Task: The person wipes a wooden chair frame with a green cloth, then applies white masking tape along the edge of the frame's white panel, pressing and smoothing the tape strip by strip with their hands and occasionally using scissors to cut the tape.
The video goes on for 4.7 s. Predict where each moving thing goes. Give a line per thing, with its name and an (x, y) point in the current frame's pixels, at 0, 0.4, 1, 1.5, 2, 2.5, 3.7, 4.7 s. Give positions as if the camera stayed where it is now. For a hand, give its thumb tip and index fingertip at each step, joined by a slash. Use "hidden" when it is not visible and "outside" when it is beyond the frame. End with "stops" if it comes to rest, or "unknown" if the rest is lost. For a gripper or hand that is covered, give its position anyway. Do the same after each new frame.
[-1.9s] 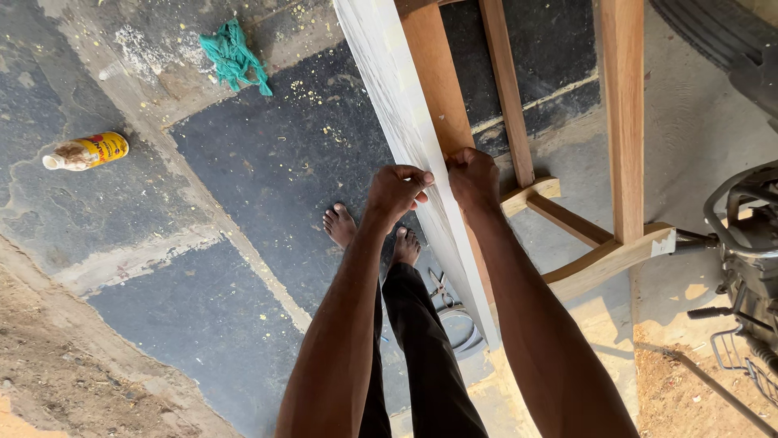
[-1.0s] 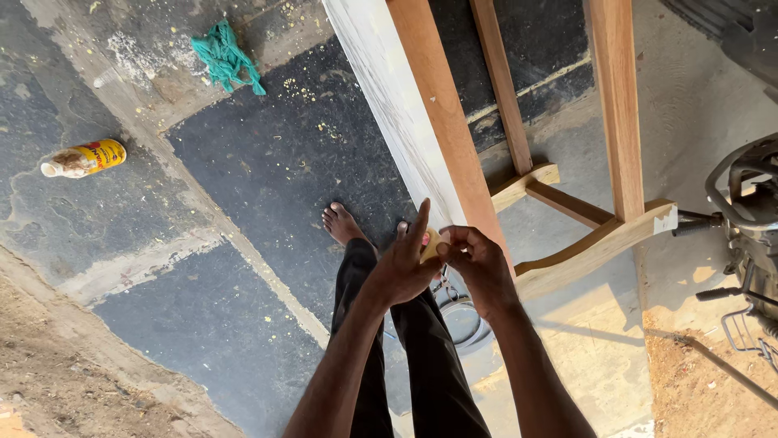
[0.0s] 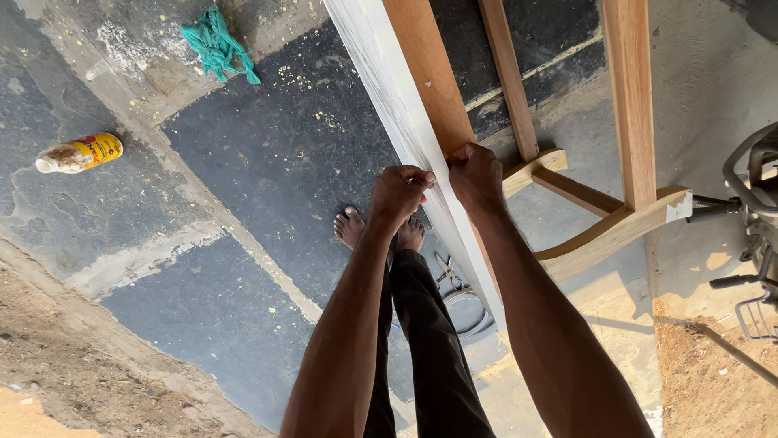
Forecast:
roll of masking tape: (419, 237) (415, 237) (407, 245) hidden hidden hidden (452, 268) hidden
left hand: (437, 171)/(434, 182) (418, 190)/(426, 193) (413, 250)/(398, 213) (453, 233)/(437, 224) (443, 195)/(434, 199) (446, 192)/(446, 195) (465, 276)/(450, 243) (457, 211)/(457, 219)
right hand: (454, 161)/(452, 161) (429, 171)/(451, 170) (437, 196)/(468, 171) (465, 216)/(475, 220) (461, 176)/(462, 180) (459, 180)/(462, 176) (467, 260)/(474, 262) (467, 203)/(469, 203)

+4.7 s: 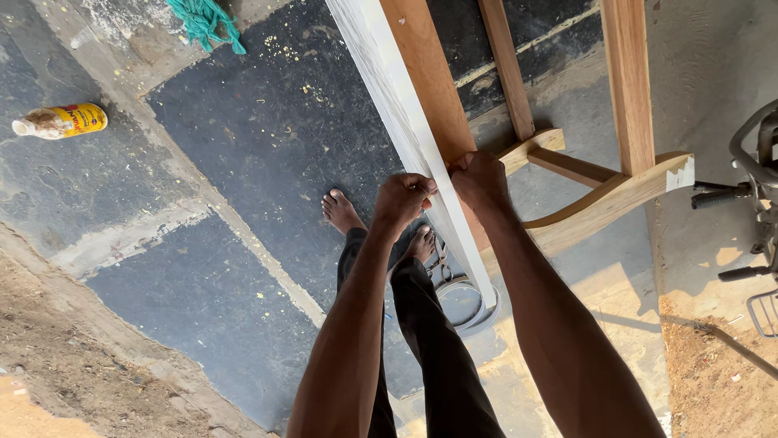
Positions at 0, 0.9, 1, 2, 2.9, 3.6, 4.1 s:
roll of masking tape: hidden (388, 248) (405, 247) (412, 253) hidden hidden (424, 265)
left hand: (440, 179)/(440, 188) (395, 233)/(394, 216) (407, 256)/(386, 210) (415, 268)/(397, 222) (439, 206)/(434, 208) (450, 200)/(449, 204) (434, 218)/(440, 228)
right hand: (451, 172)/(454, 173) (432, 189)/(459, 179) (448, 208)/(471, 183) (448, 232)/(463, 218) (465, 189)/(472, 194) (464, 186)/(470, 184) (439, 199)/(465, 197)

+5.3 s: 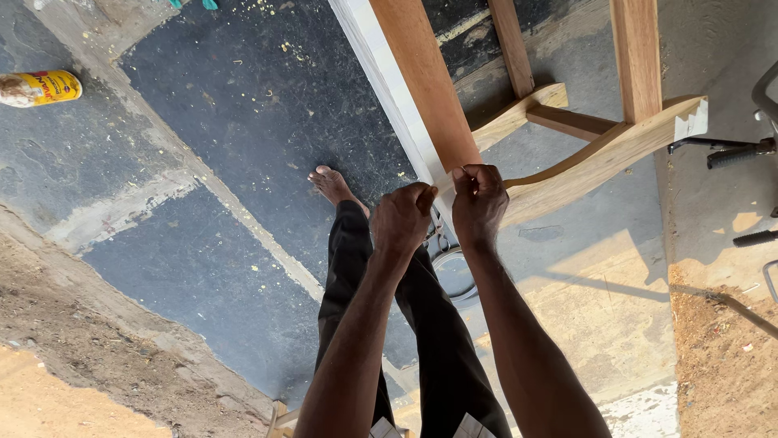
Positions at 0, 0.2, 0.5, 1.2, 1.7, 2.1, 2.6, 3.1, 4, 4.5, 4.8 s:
roll of masking tape: hidden hidden hidden (396, 242) (419, 258) hidden hidden hidden (426, 253) hidden hidden
left hand: (434, 190)/(431, 198) (433, 187)/(433, 193) (439, 186)/(439, 193) (400, 199)/(408, 211) (420, 268)/(401, 213) (456, 248)/(447, 239) (441, 200)/(435, 204) (453, 191)/(450, 197) (432, 260)/(426, 226) (463, 248)/(453, 244) (452, 223)/(444, 225)
right hand: (456, 170)/(460, 176) (452, 170)/(454, 180) (459, 177)/(459, 173) (435, 185)/(460, 178) (447, 244)/(457, 226) (473, 228)/(482, 235) (460, 184)/(465, 192) (465, 181)/(471, 179) (457, 225)/(480, 208) (477, 230)/(481, 231) (470, 203)/(474, 205)

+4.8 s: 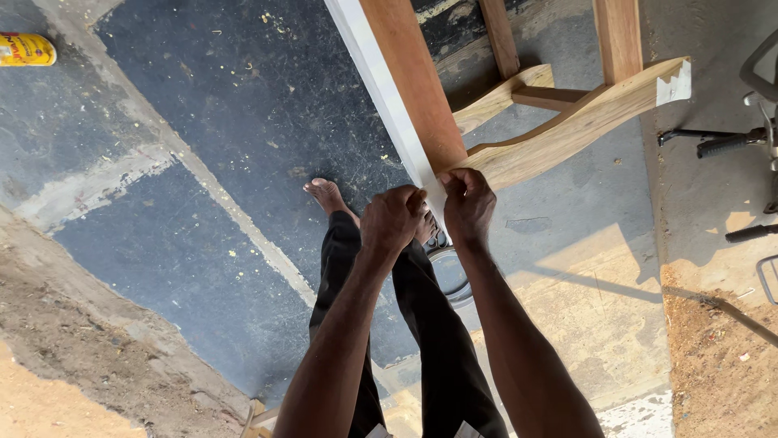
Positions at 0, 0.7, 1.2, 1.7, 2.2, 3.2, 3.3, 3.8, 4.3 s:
roll of masking tape: hidden hidden (380, 236) (376, 259) (431, 316) (407, 338) (419, 326) (444, 271) hidden
left hand: (426, 194)/(419, 198) (431, 189)/(433, 198) (390, 207)/(396, 215) (382, 249)/(388, 247) (435, 314)/(438, 307) (413, 341)/(411, 321) (425, 328)/(412, 296) (463, 281)/(443, 240) (428, 199)/(422, 200)
right hand: (445, 174)/(450, 177) (436, 188)/(450, 182) (421, 189)/(448, 183) (498, 157)/(500, 148) (485, 144)/(484, 141) (503, 128)/(503, 122) (511, 151)/(510, 138) (470, 262)/(473, 258) (446, 175)/(453, 182)

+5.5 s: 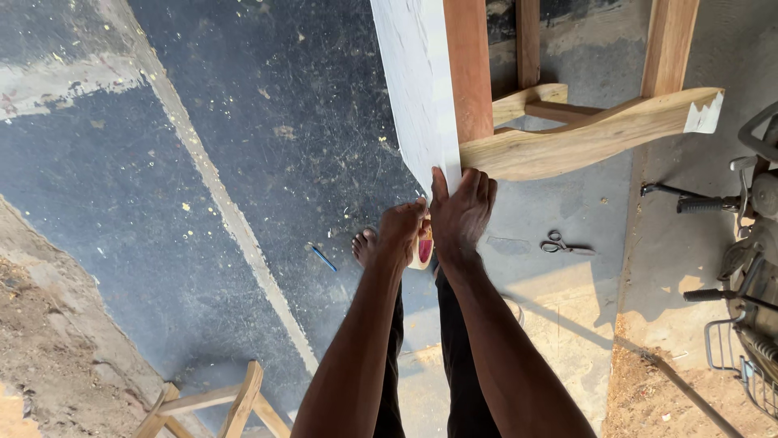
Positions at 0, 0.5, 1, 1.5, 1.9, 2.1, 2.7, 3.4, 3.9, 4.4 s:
roll of masking tape: (421, 243) (416, 246) hidden hidden hidden hidden (376, 256) (410, 267) (394, 222) (397, 193)
left hand: (426, 194)/(430, 209) (421, 256)/(408, 196) (441, 229)/(429, 233) (435, 204)/(429, 206) (432, 201)/(432, 209) (430, 200)/(433, 204) (388, 226)/(394, 242) (446, 281)/(431, 235) (434, 223)/(432, 213) (427, 215)/(432, 213)
right hand: (436, 174)/(462, 175) (460, 234)/(465, 215) (465, 213)/(468, 219) (454, 206)/(454, 200) (454, 200)/(457, 200) (443, 202)/(458, 199) (436, 194)/(456, 197) (448, 266)/(455, 263) (457, 207)/(457, 209) (448, 210)/(454, 209)

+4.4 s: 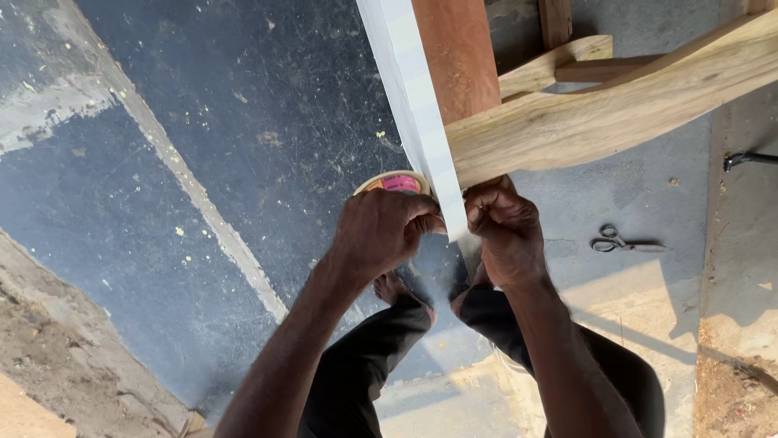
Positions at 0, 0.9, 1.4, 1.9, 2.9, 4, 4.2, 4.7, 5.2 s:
roll of masking tape: (391, 197) (394, 182) (383, 197) (407, 249) (377, 179) (359, 178) (366, 197) (399, 232) (382, 201)
left hand: (434, 223)/(441, 219) (430, 162)/(430, 174) (391, 205)/(374, 152) (442, 270)/(436, 219) (427, 201)/(425, 190) (367, 147)/(375, 152) (382, 204)/(378, 165) (433, 250)/(419, 200) (438, 209)/(423, 181)
right hand: (464, 213)/(470, 212) (438, 179)/(454, 185) (428, 178)/(479, 161) (450, 248)/(453, 245) (455, 176)/(457, 179) (420, 165)/(456, 173) (438, 191)/(480, 174) (435, 241)/(439, 236) (462, 186)/(454, 180)

